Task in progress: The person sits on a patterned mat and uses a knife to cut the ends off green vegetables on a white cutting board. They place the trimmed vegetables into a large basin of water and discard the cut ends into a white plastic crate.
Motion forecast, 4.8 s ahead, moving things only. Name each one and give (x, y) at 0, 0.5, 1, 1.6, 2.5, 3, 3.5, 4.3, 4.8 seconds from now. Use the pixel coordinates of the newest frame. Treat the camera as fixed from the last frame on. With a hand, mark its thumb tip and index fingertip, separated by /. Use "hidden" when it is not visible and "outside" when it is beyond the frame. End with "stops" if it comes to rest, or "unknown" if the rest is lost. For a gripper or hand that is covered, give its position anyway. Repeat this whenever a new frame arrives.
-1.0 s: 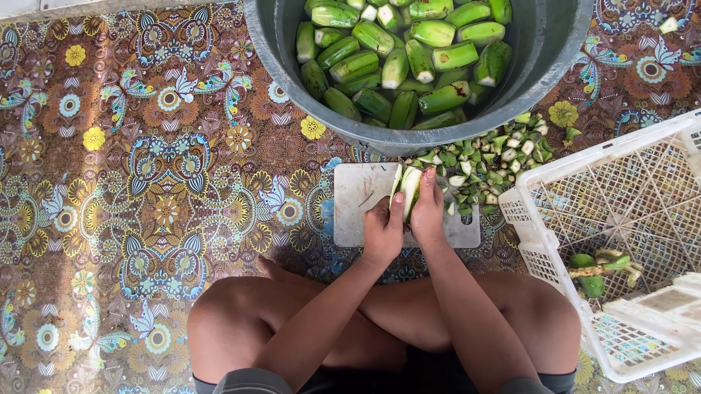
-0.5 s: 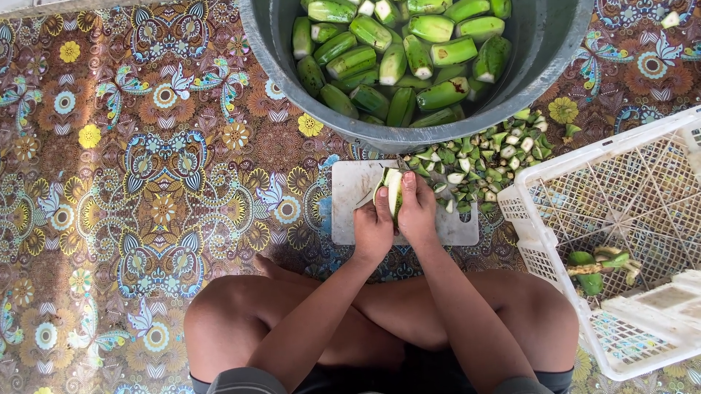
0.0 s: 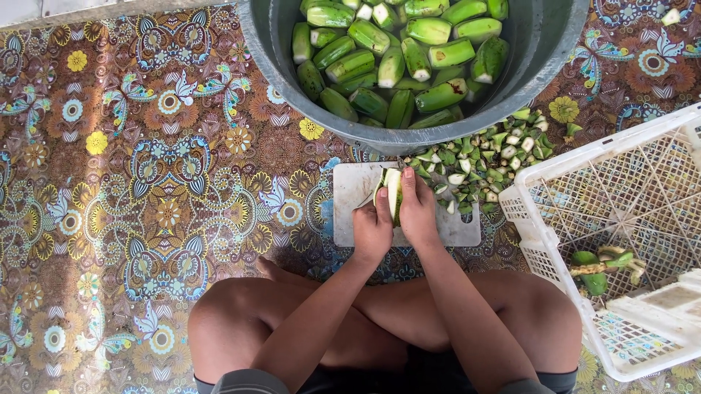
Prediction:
left hand: (383, 191)/(393, 225) (389, 201)/(395, 222) (391, 199)/(395, 213) (388, 197)/(401, 231) (377, 202)/(397, 236) (387, 201)/(394, 223) (394, 205)/(399, 233) (390, 227)/(393, 221) (395, 212)/(396, 186)
right hand: (409, 170)/(397, 177) (413, 171)/(405, 177) (408, 170)/(409, 183) (397, 168)/(402, 185) (384, 178)/(390, 190) (409, 166)/(412, 172) (410, 164)/(409, 171) (384, 178)/(385, 185) (404, 167)/(402, 161)

